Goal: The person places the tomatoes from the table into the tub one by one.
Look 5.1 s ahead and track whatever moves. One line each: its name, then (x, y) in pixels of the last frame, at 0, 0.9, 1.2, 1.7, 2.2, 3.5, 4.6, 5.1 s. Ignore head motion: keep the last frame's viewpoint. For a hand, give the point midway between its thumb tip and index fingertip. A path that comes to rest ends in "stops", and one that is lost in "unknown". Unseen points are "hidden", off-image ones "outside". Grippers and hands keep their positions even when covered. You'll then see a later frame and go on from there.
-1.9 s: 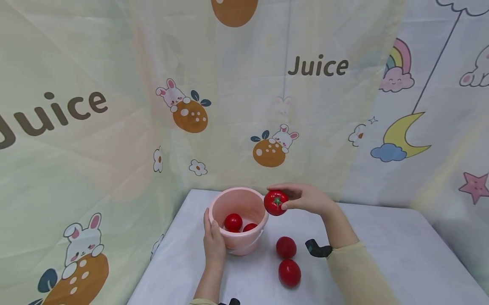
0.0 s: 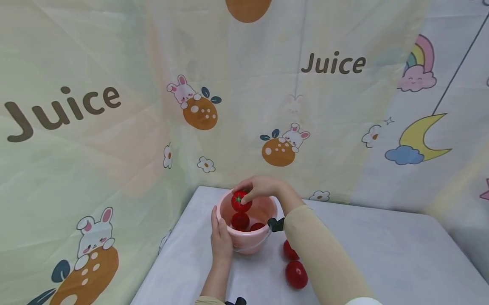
red tomato: (241, 201) (249, 228) stops
red tomato: (290, 250) (290, 250) (290, 250) (290, 250) (290, 250) (296, 250) (298, 234) (296, 215)
right hand: (239, 199) (238, 206) (244, 203) (278, 199) (294, 220) (293, 245) (295, 230) (294, 212)

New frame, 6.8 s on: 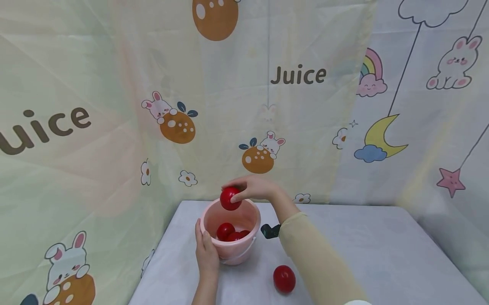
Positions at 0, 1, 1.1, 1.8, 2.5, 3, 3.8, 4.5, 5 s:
red tomato: (231, 198) (225, 222) (225, 225) (219, 233) stops
red tomato: (284, 279) (284, 279) (284, 279) (284, 279) (284, 279) (284, 279) (284, 279) (284, 269) (282, 255)
right hand: (228, 196) (221, 222) (221, 221) (231, 214) (274, 231) (281, 265) (285, 278) (283, 268) (281, 253)

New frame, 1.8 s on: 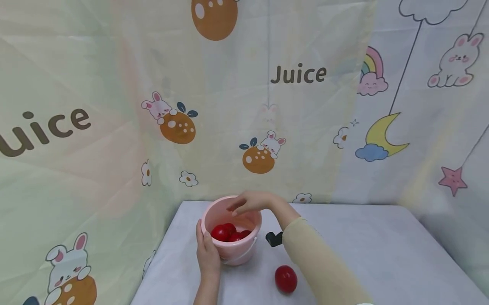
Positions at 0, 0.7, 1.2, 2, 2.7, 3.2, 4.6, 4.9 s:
red tomato: (286, 279) (286, 279) (286, 279) (286, 279) (285, 269) (283, 256) (261, 208) (251, 205)
right hand: (232, 215) (275, 231) (283, 265) (286, 278) (285, 268) (283, 253) (261, 207) (249, 204)

